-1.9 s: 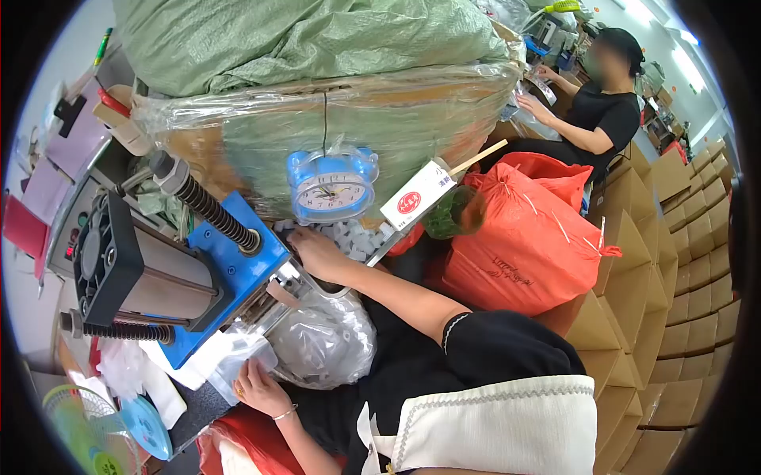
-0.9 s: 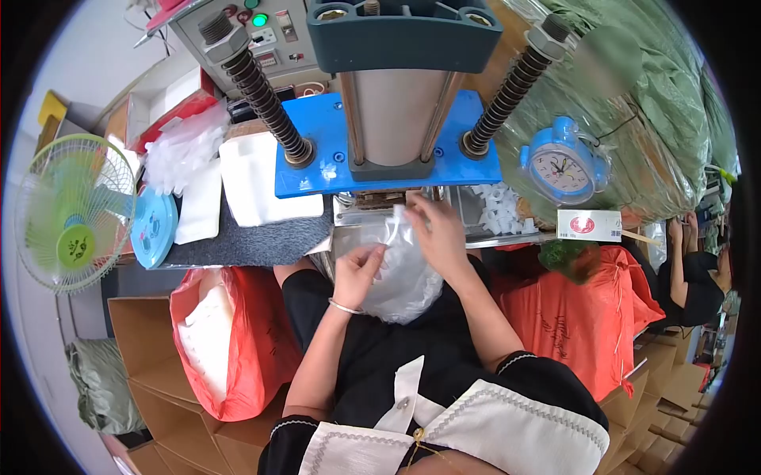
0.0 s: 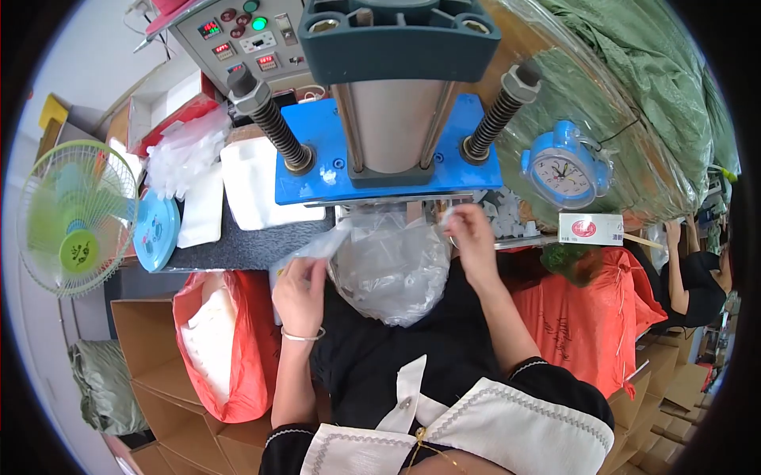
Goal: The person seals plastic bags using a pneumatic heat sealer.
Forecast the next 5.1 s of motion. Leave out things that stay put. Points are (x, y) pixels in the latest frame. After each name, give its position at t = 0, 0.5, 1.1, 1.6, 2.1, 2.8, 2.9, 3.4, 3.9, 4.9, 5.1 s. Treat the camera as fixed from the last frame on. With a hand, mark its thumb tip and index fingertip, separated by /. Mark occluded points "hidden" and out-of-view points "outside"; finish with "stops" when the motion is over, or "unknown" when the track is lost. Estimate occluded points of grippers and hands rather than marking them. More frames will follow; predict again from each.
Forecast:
clear plastic pouch: (312, 253) (374, 250) (378, 225) (378, 225) hidden hidden hidden hidden hidden hidden hidden
clear plastic pouch: hidden hidden (274, 192) (378, 248) (379, 237) (379, 225) (379, 225) hidden hidden hidden hidden
clear plastic pouch: hidden hidden hidden hidden hidden (296, 246) (314, 247) (377, 250) (381, 228) hidden hidden
white plastic spout: (448, 218) (395, 232) hidden hidden hidden hidden hidden hidden hidden hidden hidden
white plastic spout: hidden hidden hidden (406, 221) (384, 203) hidden hidden hidden hidden hidden hidden
white plastic spout: hidden hidden hidden hidden hidden hidden (471, 201) (397, 233) hidden hidden hidden
left hand: (318, 263)/(311, 265) (381, 258)/(380, 261) (322, 218)/(286, 201) (370, 269)/(362, 269) (368, 232)/(371, 237) (315, 256)/(313, 254) (316, 259)/(311, 263) (383, 259)/(382, 263) (335, 213)/(305, 204) (377, 248)/(379, 254) (376, 223)/(377, 239)
right hand: (449, 221)/(448, 212) (395, 227)/(392, 221) (467, 194)/(466, 182) (409, 223)/(407, 206) (432, 210)/(440, 196) (469, 199)/(471, 181) (467, 201)/(478, 187) (399, 232)/(394, 224) (467, 216)/(464, 209) (412, 215)/(422, 205) (470, 191)/(475, 189)

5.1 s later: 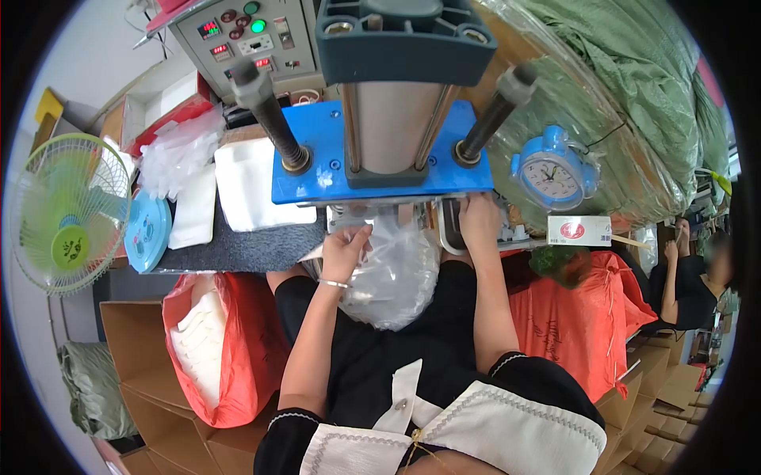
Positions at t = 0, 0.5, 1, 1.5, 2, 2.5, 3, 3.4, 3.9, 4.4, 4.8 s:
clear plastic pouch: hidden (290, 255) (369, 249) (372, 227) (372, 227) hidden hidden hidden hidden hidden hidden
clear plastic pouch: hidden hidden hidden (266, 193) (362, 254) (370, 232) (347, 225) hidden hidden hidden hidden
clear plastic pouch: hidden hidden hidden hidden (283, 227) (283, 227) (281, 249) (282, 270) (366, 249) (373, 231) (370, 228)
white plastic spout: hidden (441, 215) (390, 223) hidden hidden hidden hidden hidden hidden hidden hidden
white plastic spout: hidden hidden hidden hidden (397, 234) (372, 205) hidden hidden hidden hidden hidden
white plastic spout: hidden hidden hidden hidden hidden hidden hidden (467, 204) (389, 229) hidden hidden
left hand: (368, 226)/(369, 242) (309, 269)/(304, 271) (377, 258)/(376, 267) (318, 219)/(283, 203) (370, 272)/(351, 271) (371, 227)/(369, 234) (329, 260)/(317, 238) (317, 267)/(311, 267) (372, 256)/(373, 259) (346, 223)/(320, 219) (311, 265)/(307, 268)
right hand: (460, 196)/(465, 194) (445, 216)/(451, 207) (395, 224)/(393, 212) (454, 195)/(457, 187) (409, 230)/(400, 226) (460, 199)/(458, 185) (456, 191)/(459, 179) (470, 211)/(471, 200) (394, 230)/(387, 219) (453, 205)/(455, 190) (435, 223)/(440, 213)

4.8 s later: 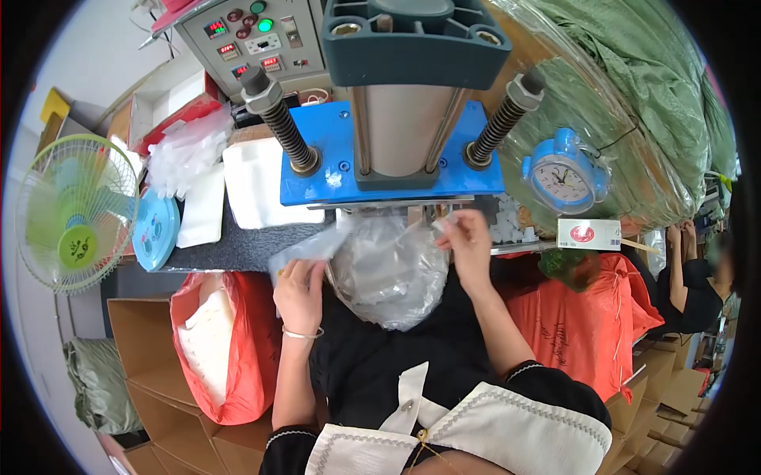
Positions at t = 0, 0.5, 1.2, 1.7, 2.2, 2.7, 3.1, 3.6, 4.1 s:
clear plastic pouch: (308, 252) (379, 248) (384, 231) hidden hidden hidden hidden hidden hidden
clear plastic pouch: hidden hidden (303, 243) (375, 253) (380, 234) (379, 223) hidden hidden hidden
clear plastic pouch: hidden hidden hidden hidden hidden (361, 258) (379, 251) (381, 229) (381, 229)
clear plastic pouch: hidden hidden hidden hidden hidden hidden hidden (273, 191) (362, 262)
white plastic spout: (441, 224) (399, 226) hidden hidden hidden hidden hidden hidden hidden
white plastic spout: hidden hidden (479, 207) (396, 239) hidden hidden hidden hidden hidden
white plastic spout: hidden hidden hidden hidden hidden (433, 223) (398, 225) hidden hidden
left hand: (319, 266)/(315, 269) (383, 260)/(382, 265) (334, 265)/(322, 250) (384, 266)/(379, 267) (367, 227)/(355, 229) (352, 273)/(344, 277) (385, 257)/(383, 268) (331, 220)/(295, 199) (356, 276)/(349, 275)
right hand: (444, 225)/(450, 215) (403, 222)/(402, 209) (466, 205)/(470, 198) (408, 240)/(397, 231) (463, 212)/(460, 204) (439, 230)/(437, 211) (406, 223)/(397, 213) (467, 205)/(467, 190) (448, 220)/(447, 214)

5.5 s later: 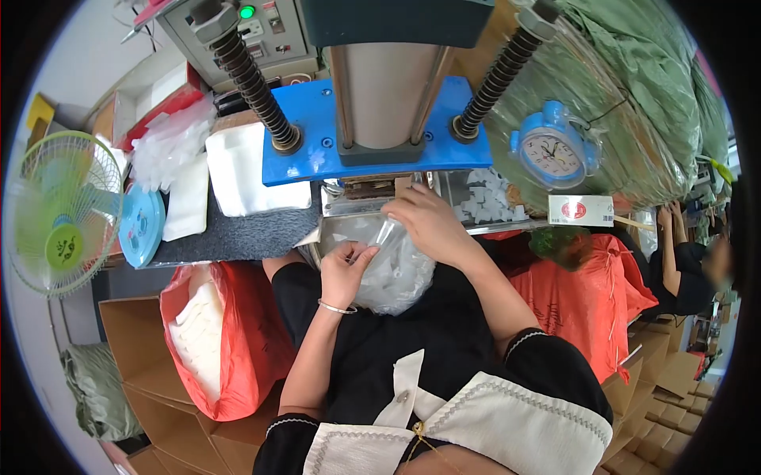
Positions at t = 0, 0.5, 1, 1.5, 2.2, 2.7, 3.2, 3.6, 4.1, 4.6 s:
clear plastic pouch: (371, 240) (370, 222) (360, 210) (360, 210) hidden hidden hidden hidden hidden hidden
clear plastic pouch: hidden hidden (258, 181) (373, 235) (371, 226) (366, 206) (366, 206) hidden hidden hidden
clear plastic pouch: hidden hidden hidden hidden hidden (257, 178) (359, 235) (369, 237) (371, 218) (369, 213)
white plastic spout: (390, 221) (373, 188) (375, 192) (376, 195) hidden hidden hidden hidden hidden hidden
white plastic spout: hidden hidden hidden (403, 209) (378, 198) hidden hidden hidden hidden hidden
left hand: (372, 249)/(366, 254) (362, 217)/(363, 230) (321, 223)/(285, 199) (361, 257)/(354, 259) (362, 232)/(365, 239) (310, 202)/(275, 184) (355, 253)/(345, 257) (371, 250)/(364, 257) (366, 211)/(367, 223) (310, 251)/(302, 253)
right hand: (396, 213)/(392, 205) (422, 195)/(422, 187) (453, 182)/(450, 166) (414, 204)/(407, 188) (398, 201)/(397, 197) (450, 176)/(449, 166) (401, 211)/(393, 206) (395, 211)/(392, 211) (459, 216)/(459, 206) (451, 193)/(454, 184)

